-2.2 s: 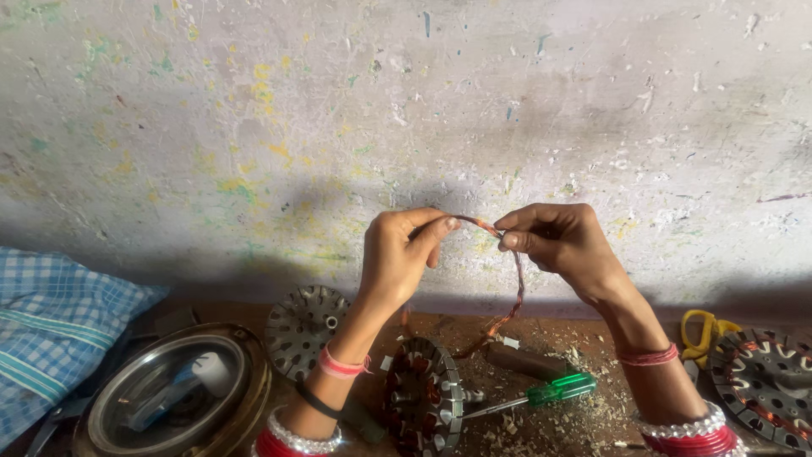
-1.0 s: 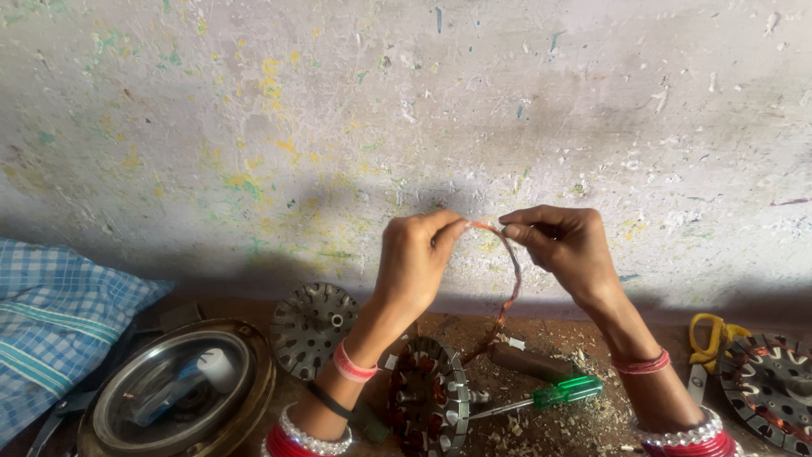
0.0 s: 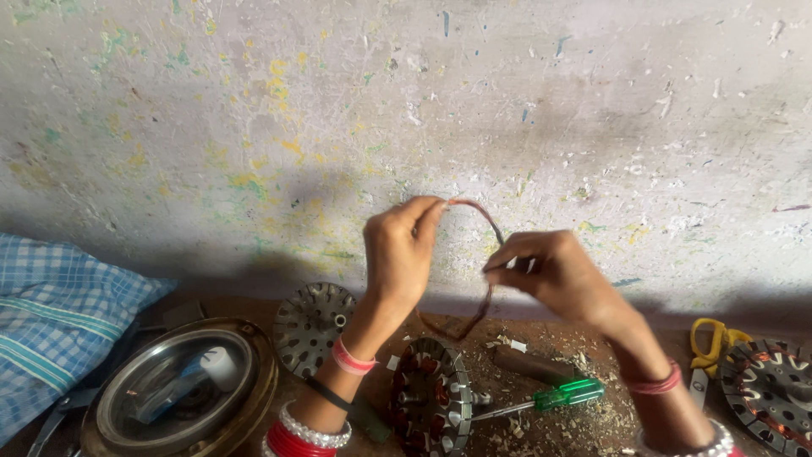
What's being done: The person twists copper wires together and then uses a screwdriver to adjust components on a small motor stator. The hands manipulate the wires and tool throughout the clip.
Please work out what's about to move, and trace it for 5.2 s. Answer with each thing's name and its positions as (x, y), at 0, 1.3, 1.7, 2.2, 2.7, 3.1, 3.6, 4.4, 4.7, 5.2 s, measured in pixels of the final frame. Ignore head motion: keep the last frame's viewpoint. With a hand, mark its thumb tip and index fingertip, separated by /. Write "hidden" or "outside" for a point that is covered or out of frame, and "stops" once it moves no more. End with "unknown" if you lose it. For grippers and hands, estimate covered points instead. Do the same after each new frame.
copper wire coil: (495, 241) (515, 269) (510, 274) (510, 280) (510, 291) (527, 301) (527, 297) (498, 283) (460, 282) (482, 311)
left hand: (439, 204)/(446, 203) (473, 236)/(474, 230) (467, 237)/(468, 233) (470, 249)/(481, 244) (490, 254)/(498, 252) (503, 259)/(515, 267) (508, 258)/(515, 272) (467, 236)/(474, 249) (468, 246)/(470, 256) (495, 278)/(475, 301)
right hand: (500, 277)/(489, 268) (527, 234)/(525, 230) (523, 236)/(524, 234) (515, 240)/(511, 234) (521, 231)/(520, 229) (518, 228)/(518, 225) (515, 226)/(517, 220) (505, 257)/(500, 248) (503, 258)/(500, 253) (556, 203)/(561, 181)

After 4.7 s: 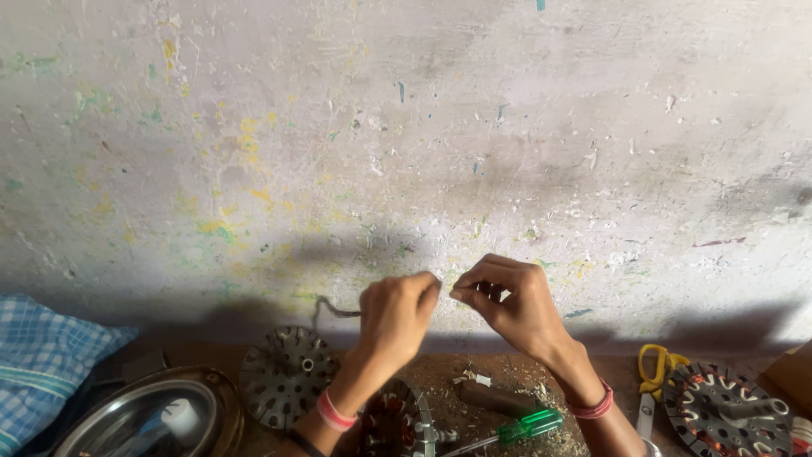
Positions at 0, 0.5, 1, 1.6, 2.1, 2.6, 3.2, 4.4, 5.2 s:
copper wire coil: (425, 317) (446, 343) (446, 327) (405, 341) (427, 338) (427, 335) (422, 329) (427, 327) (449, 333)
left hand: (432, 283)/(434, 292) (457, 312)/(440, 335) (444, 293)/(438, 306) (434, 295)/(424, 314) (432, 302)/(418, 323) (429, 304)/(430, 313) (434, 300)/(432, 312) (422, 288)/(425, 287) (434, 296)/(435, 308)
right hand: (462, 294)/(460, 289) (506, 242)/(509, 223) (467, 291)/(459, 270) (457, 300)/(456, 302) (501, 259)/(489, 251) (442, 302)/(437, 287) (448, 291)/(448, 308) (492, 262)/(488, 251) (456, 275)/(451, 261)

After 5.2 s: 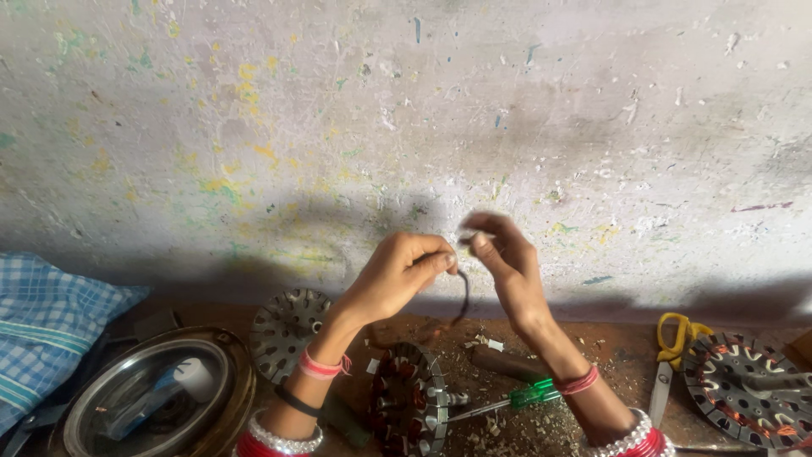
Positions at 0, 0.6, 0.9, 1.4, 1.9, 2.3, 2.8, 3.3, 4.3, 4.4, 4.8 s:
copper wire coil: (464, 302) (458, 250) (455, 240) (460, 251) (461, 239) (461, 245) (462, 248) (458, 251) (460, 252) (459, 253) (452, 243)
left hand: (449, 262)/(450, 276) (434, 229)/(445, 245) (422, 225)/(432, 232) (446, 235)/(453, 240) (451, 236)/(450, 225) (446, 247)/(450, 235) (453, 260)/(451, 249) (452, 243)/(438, 238) (457, 263)/(454, 249) (458, 261)/(454, 253) (441, 233)/(441, 257)
right hand: (474, 240)/(468, 226) (458, 260)/(448, 272) (469, 261)/(468, 266) (459, 256)/(476, 226) (480, 243)/(478, 238) (474, 247)/(473, 241) (470, 250)/(471, 244) (465, 259)/(463, 250) (468, 255)/(469, 247) (467, 256)/(466, 249) (472, 252)/(465, 253)

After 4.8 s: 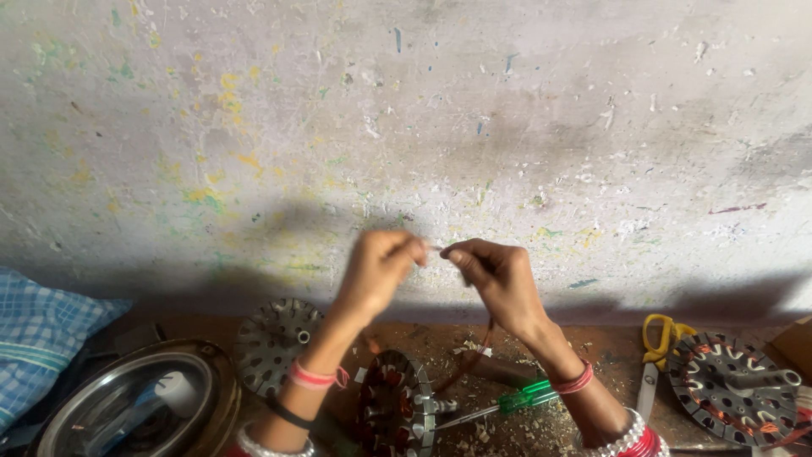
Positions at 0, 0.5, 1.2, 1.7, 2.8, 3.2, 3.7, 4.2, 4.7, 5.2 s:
copper wire coil: (435, 250) (406, 215) (409, 192) (406, 191) (418, 202) (422, 204) (423, 207) (432, 207) (432, 261) (444, 254)
left hand: (423, 241)/(425, 265) (317, 184)/(327, 213) (290, 200)/(309, 215) (269, 193)/(326, 213) (321, 193)/(336, 196) (317, 192)/(330, 209) (317, 193)/(324, 209) (335, 197)/(349, 214) (374, 210)/(387, 218) (405, 223)/(416, 233)
right hand: (455, 258)/(449, 260) (484, 230)/(488, 263) (532, 207)/(530, 231) (531, 209)/(529, 230) (527, 220)/(538, 242) (531, 219)/(545, 243) (537, 226)/(552, 248) (541, 227)/(558, 250) (531, 217)/(501, 226) (455, 269)/(457, 244)

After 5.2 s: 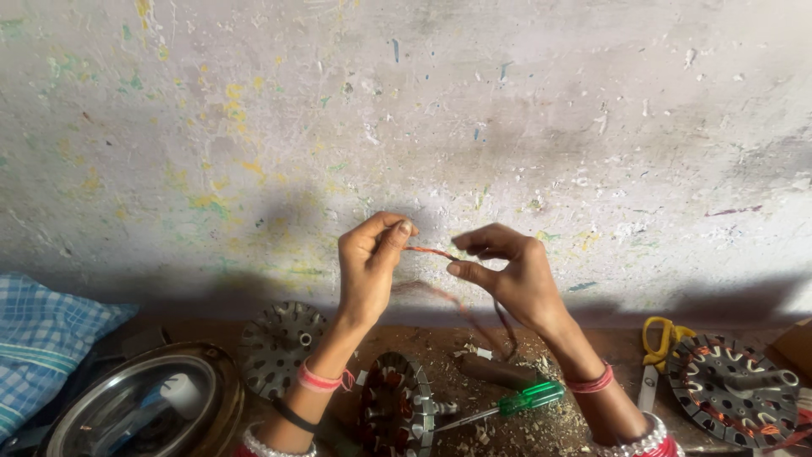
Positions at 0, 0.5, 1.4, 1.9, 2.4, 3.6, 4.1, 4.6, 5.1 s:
copper wire coil: (444, 255) (458, 268) (469, 266) (488, 297) (488, 279) (443, 201) (445, 195) (451, 181) (449, 187)
left hand: (407, 225)/(417, 235) (420, 235)/(428, 241) (422, 268)/(443, 238) (462, 287)/(463, 274) (445, 249)/(449, 268) (298, 190)/(310, 217) (304, 191)/(313, 215) (274, 193)/(386, 197) (380, 219)/(389, 226)
right hand: (455, 270)/(457, 246) (477, 250)/(473, 245) (492, 235)/(488, 229) (468, 251)/(463, 244) (481, 239)/(479, 219) (571, 206)/(563, 228) (564, 196)/(552, 227) (564, 195)/(549, 218) (551, 202)/(540, 224)

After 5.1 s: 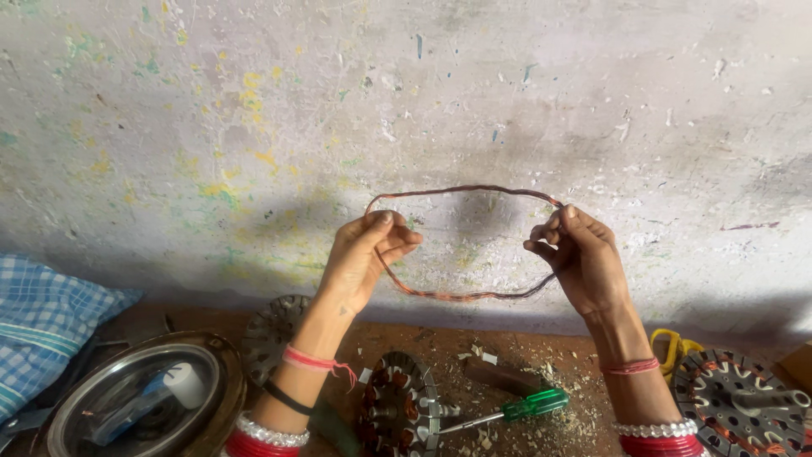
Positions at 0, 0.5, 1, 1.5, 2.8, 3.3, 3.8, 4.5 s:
copper wire coil: (467, 188) (465, 248) (470, 265) (468, 215) (563, 198) hidden hidden hidden
left hand: (395, 217)/(403, 224) (410, 222)/(426, 240) (464, 264)/(464, 287) (398, 224)/(393, 243) (394, 240)/(419, 212) (415, 267)/(435, 232) (440, 340)/(456, 328) (423, 365)/(423, 363)
right hand: (569, 208)/(557, 230) (521, 237)/(523, 217) (474, 268)/(465, 254) (539, 225)/(530, 239) (706, 182)/(688, 209) unknown

